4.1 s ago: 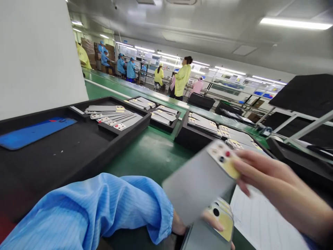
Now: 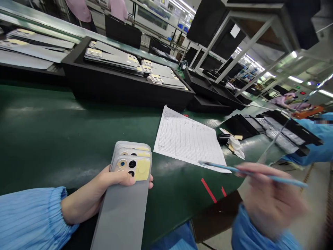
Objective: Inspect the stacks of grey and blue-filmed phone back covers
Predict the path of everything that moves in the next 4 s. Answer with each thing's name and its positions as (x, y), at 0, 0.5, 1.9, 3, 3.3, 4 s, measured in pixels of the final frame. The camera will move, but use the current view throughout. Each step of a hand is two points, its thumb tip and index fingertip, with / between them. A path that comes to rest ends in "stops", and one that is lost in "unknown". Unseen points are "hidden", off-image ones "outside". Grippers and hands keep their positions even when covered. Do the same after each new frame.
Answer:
stack of grey phone back covers: (124, 199) (126, 195) (126, 187) (127, 187) (127, 183) (127, 184)
printed paper form: (188, 141) (188, 141) (181, 138) (184, 160) (181, 157) (181, 157)
light blue pen: (252, 174) (202, 126) (181, 103) (218, 158) (207, 182) (222, 146)
right hand: (231, 167)/(224, 162) (203, 137)/(198, 141) (176, 117)/(171, 122) (207, 147)/(195, 143) (191, 170)/(189, 171) (212, 132)/(200, 131)

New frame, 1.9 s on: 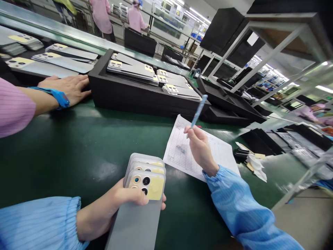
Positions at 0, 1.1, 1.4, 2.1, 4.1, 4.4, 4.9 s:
stack of grey phone back covers: (138, 207) (138, 206) (140, 202) (140, 204) (141, 198) stops
printed paper form: (195, 153) (198, 178) (196, 175) stops
light blue pen: (197, 117) (239, 182) (226, 209) (243, 168) (226, 149) (226, 149) (230, 150)
left hand: (150, 200)/(162, 191) (149, 190)/(160, 181) (150, 190)/(160, 184) (152, 191)/(162, 192) (148, 192)/(157, 187) stops
right hand: (191, 130)/(185, 135) (224, 167)/(210, 160) (206, 192)/(203, 193) (231, 151)/(216, 147) (202, 147)/(212, 154) (202, 148)/(212, 154) (207, 140)/(213, 149)

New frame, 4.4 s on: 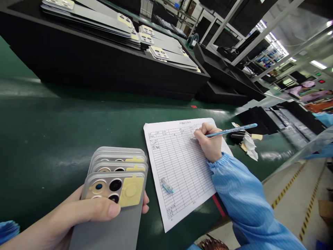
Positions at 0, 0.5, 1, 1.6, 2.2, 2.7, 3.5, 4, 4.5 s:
stack of grey phone back covers: (110, 212) (110, 211) (108, 214) (106, 218) (107, 218) (107, 220) (108, 218) stops
light blue pen: (225, 132) (229, 134) (228, 180) (184, 203) (193, 203) (186, 207) (214, 161) (202, 172) (242, 195)
clear blue pen cap: (166, 186) (166, 186) (166, 186) (164, 199) (164, 206) (167, 219) (174, 217) stops
right hand: (196, 132)/(208, 139) (202, 123)/(208, 133) (207, 161)/(206, 155) (168, 191)/(172, 195) (177, 197)/(173, 197) (165, 207)/(170, 203) (202, 167)/(194, 172) (190, 176)/(187, 181) (222, 181)/(217, 175)

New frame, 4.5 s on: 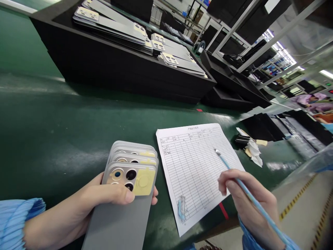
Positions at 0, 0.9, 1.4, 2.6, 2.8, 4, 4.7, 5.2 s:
stack of grey phone back covers: (123, 203) (122, 204) (122, 203) (123, 205) (116, 206) (119, 211) (128, 195) (131, 197)
light blue pen: (247, 194) (215, 179) (201, 178) (177, 191) (172, 197) (224, 142) (234, 135) (234, 135)
clear blue pen cap: (182, 208) (182, 208) (182, 208) (162, 193) (157, 197) (211, 128) (224, 117) (224, 117)
left hand: (135, 194)/(149, 172) (133, 193)/(147, 172) (137, 191)/(149, 171) (139, 193)/(150, 181) (136, 191)/(151, 178) (135, 189)/(152, 177) (127, 200)/(151, 167) (129, 196)/(150, 164)
right hand: (228, 181)/(223, 174) (214, 179)/(202, 177) (208, 177)/(191, 181) (178, 192)/(167, 187) (168, 198)/(157, 193) (217, 142)/(216, 136) (141, 182)/(162, 183) (142, 183)/(150, 183)

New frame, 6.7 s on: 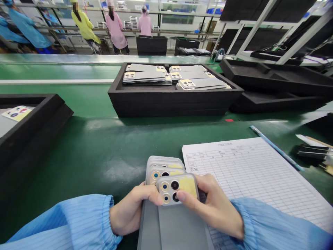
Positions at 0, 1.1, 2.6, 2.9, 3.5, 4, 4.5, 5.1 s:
stack of grey phone back covers: (164, 207) (168, 208) (159, 211) (159, 212) (157, 212) (155, 210) (157, 208) (156, 207)
grey phone back cover: (182, 217) (215, 182) (210, 221) (211, 222) (212, 227) stops
grey phone back cover: hidden (173, 211) (183, 221) (183, 222) (182, 224) (180, 220) (179, 224) (175, 225)
left hand: (163, 205)/(182, 185) (168, 192)/(181, 175) (178, 215)/(190, 179) (176, 215)/(189, 179) (176, 213)/(189, 176) (175, 201)/(186, 177) (177, 208)/(185, 175) (173, 208)/(185, 175)
right hand: (178, 195)/(178, 200) (211, 152)/(201, 151) (185, 176)/(190, 203) (185, 177)/(190, 204) (181, 193)/(170, 187) (177, 198)/(169, 186) (178, 188)/(181, 195) (183, 195)/(183, 196)

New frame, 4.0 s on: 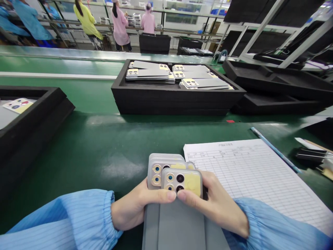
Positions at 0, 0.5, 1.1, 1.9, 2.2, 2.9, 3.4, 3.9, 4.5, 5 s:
stack of grey phone back covers: (156, 206) (158, 203) (157, 202) (157, 201) (158, 202) (170, 206) (165, 209) (166, 210) (168, 209) (171, 208)
grey phone back cover: (212, 224) (212, 224) (211, 224) (210, 221) (210, 207) (215, 205) (211, 215) (209, 220) (211, 220) (212, 216)
grey phone back cover: (181, 215) (180, 220) (176, 220) (177, 214) (186, 202) (209, 206) (205, 215) (204, 220) (205, 221) (207, 216)
left hand: (176, 197)/(187, 174) (178, 204)/(187, 172) (175, 204)/(187, 172) (172, 190)/(181, 168) (168, 183)/(179, 170) (174, 190)/(188, 179) (169, 181)/(187, 176) (180, 198)/(188, 174) (177, 213)/(189, 175) (172, 193)/(184, 169)
right hand: (178, 195)/(170, 183) (179, 185)/(182, 192) (184, 192)/(184, 192) (180, 186)/(174, 179) (191, 170)/(184, 155) (195, 164)/(185, 166) (180, 199)/(179, 185) (179, 206)/(179, 192) (179, 202)/(175, 184) (180, 184)/(177, 180)

